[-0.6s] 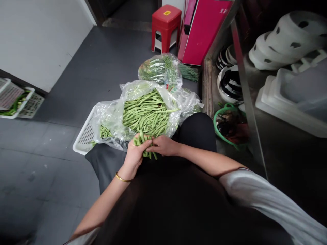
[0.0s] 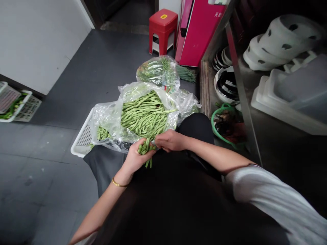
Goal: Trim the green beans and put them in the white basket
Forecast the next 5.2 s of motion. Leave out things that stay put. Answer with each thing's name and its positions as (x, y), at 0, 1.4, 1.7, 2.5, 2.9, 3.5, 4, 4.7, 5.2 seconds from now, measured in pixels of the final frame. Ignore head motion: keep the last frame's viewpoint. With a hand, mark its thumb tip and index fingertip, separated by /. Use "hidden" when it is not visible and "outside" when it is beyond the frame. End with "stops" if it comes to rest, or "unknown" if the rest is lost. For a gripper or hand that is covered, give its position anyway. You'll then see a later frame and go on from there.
bunch of green bean pieces: (146, 149) (131, 147) (139, 147) (138, 150) (143, 153) (140, 148) (141, 145) (144, 146) (145, 148)
long green bean: hidden (132, 135) (146, 134) (149, 152) (151, 142) hidden hidden hidden hidden
long green bean: hidden hidden hidden hidden hidden hidden (142, 117) (141, 127) (141, 127)
left hand: (156, 152)/(153, 147) (138, 141)/(135, 137) (148, 141)/(144, 137) (142, 141)/(140, 137) (152, 147)/(150, 140) (147, 143)/(147, 136) (147, 138)/(145, 135) (150, 140)/(143, 137) (147, 140)/(148, 136)
right hand: (155, 144)/(159, 150) (163, 136)/(165, 144) (149, 143)/(150, 138) (150, 154)/(152, 153) (149, 145)/(152, 143) (156, 139)/(159, 138) (153, 122)/(156, 123) (159, 152)/(164, 155) (155, 152)/(156, 155)

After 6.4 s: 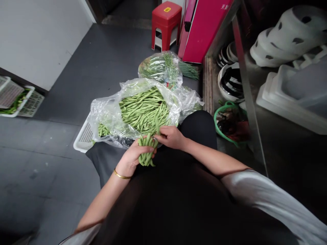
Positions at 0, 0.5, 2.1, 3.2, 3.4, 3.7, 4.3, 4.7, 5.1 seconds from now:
bunch of green bean pieces: (147, 150) (145, 143) hidden hidden hidden hidden hidden hidden hidden
bunch of green bean pieces: hidden hidden hidden (154, 136) (150, 144) (149, 135) (145, 138) (136, 142) (147, 139)
left hand: (154, 150)/(153, 143) (154, 143)/(149, 137) (158, 139)/(160, 137) (157, 143)/(158, 141) (154, 139)/(156, 141) (149, 132)/(147, 133) (149, 137)/(144, 141) (143, 137)/(142, 141) (153, 127)/(154, 131)
right hand: (155, 135)/(160, 139) (150, 153)/(157, 155) (142, 100)/(140, 104) (158, 135)/(159, 137) (154, 131)/(156, 131) (151, 141)/(156, 138) (156, 141)/(161, 143) (138, 122)/(136, 120) (155, 132)/(156, 131)

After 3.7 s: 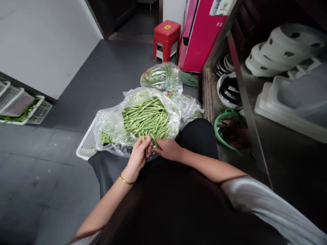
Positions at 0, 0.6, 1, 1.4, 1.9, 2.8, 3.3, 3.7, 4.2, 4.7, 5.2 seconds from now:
bunch of green bean pieces: (150, 143) (146, 146) (138, 150) (149, 147) (148, 146) (149, 147) (147, 142) (149, 148) (141, 149) (141, 146) (150, 151)
long green bean: hidden hidden hidden (161, 141) (141, 130) (155, 144) (162, 154) (158, 145) hidden hidden hidden
long green bean: hidden hidden hidden hidden hidden hidden hidden hidden hidden (143, 126) (153, 139)
left hand: (151, 140)/(149, 141) (150, 145)/(146, 149) (145, 145)/(144, 149) (155, 135)/(155, 139) (158, 138)/(153, 138) (152, 136)/(150, 139) (154, 143)/(154, 142) (158, 150)/(154, 151) (149, 145)/(147, 146) (148, 137)/(151, 136) (155, 142)/(157, 142)
right hand: (153, 149)/(158, 145) (158, 148)/(163, 151) (140, 130)/(138, 128) (156, 140)/(157, 139) (160, 152)/(162, 153) (156, 141)/(158, 145) (164, 170)/(167, 172) (157, 153)/(160, 150) (154, 141)/(158, 146) (155, 136)/(158, 134) (156, 177)/(161, 174)

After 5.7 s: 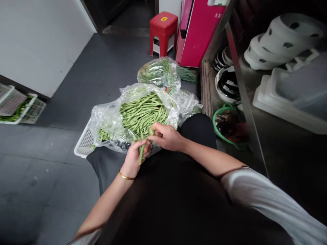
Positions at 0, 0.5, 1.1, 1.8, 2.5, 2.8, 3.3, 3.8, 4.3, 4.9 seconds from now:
bunch of green bean pieces: (141, 148) (144, 145) (144, 144) (133, 146) (139, 143) (144, 149) (138, 142) (146, 147) (130, 146) (143, 142)
long green bean: (151, 132) (152, 142) hidden hidden hidden hidden hidden hidden hidden hidden
long green bean: hidden hidden hidden hidden (150, 138) (154, 136) (148, 147) hidden hidden hidden
left hand: (147, 142)/(147, 146) (154, 143)/(151, 145) (153, 144)/(148, 146) (143, 139)/(141, 141) (145, 136)/(143, 136) (152, 152)/(153, 148) (149, 140)/(144, 138) (155, 151)/(151, 148) (134, 142)/(133, 140) (147, 133)/(147, 133)
right hand: (150, 135)/(154, 132) (149, 152)/(156, 146) (154, 145)/(158, 147) (147, 128)/(147, 127) (159, 134)/(158, 141) (152, 142)/(150, 141) (150, 146)/(155, 144) (156, 143)/(160, 142) (162, 131)/(162, 130) (157, 131)/(154, 131)

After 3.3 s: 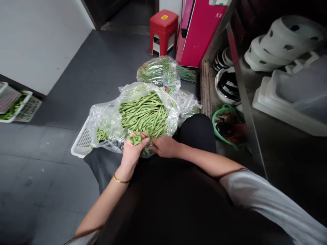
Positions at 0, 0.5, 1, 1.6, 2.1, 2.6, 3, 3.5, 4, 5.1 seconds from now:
bunch of green bean pieces: (138, 142) (146, 147) (130, 146) (143, 142) (142, 146) (145, 151) (138, 153) (146, 151) (138, 148) (138, 145)
long green bean: hidden hidden hidden (139, 126) (140, 122) (156, 132) (158, 135) hidden hidden hidden
left hand: (150, 140)/(144, 139) (155, 151)/(151, 148) (134, 142)/(133, 140) (147, 133)/(147, 133) (152, 140)/(149, 135) (153, 144)/(152, 146) (152, 153)/(150, 153) (157, 154)/(154, 151) (145, 147)/(147, 138) (150, 142)/(142, 137)
right hand: (150, 146)/(155, 144) (157, 144)/(160, 142) (162, 131)/(162, 130) (158, 132)/(155, 131) (161, 140)/(166, 147) (158, 124)/(159, 127) (156, 132)/(158, 137) (155, 155)/(160, 153) (160, 125)/(160, 123) (158, 153)/(159, 154)

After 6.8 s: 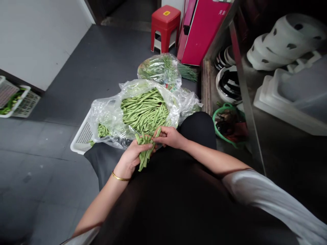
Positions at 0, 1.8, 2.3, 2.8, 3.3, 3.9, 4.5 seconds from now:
long green bean: hidden hidden (154, 122) (143, 120) (145, 126) (164, 121) (164, 128)
left hand: (154, 145)/(152, 139) (63, 126)/(60, 120) (157, 130)/(155, 131) (158, 130)/(152, 130) (155, 129)/(150, 130) (161, 138)/(164, 141) (160, 136)/(157, 140)
right hand: (153, 140)/(155, 138) (154, 117)/(152, 117) (159, 137)/(156, 135) (164, 141)/(168, 143) (166, 132)/(167, 141) (164, 116)/(162, 117) (160, 133)/(161, 132)

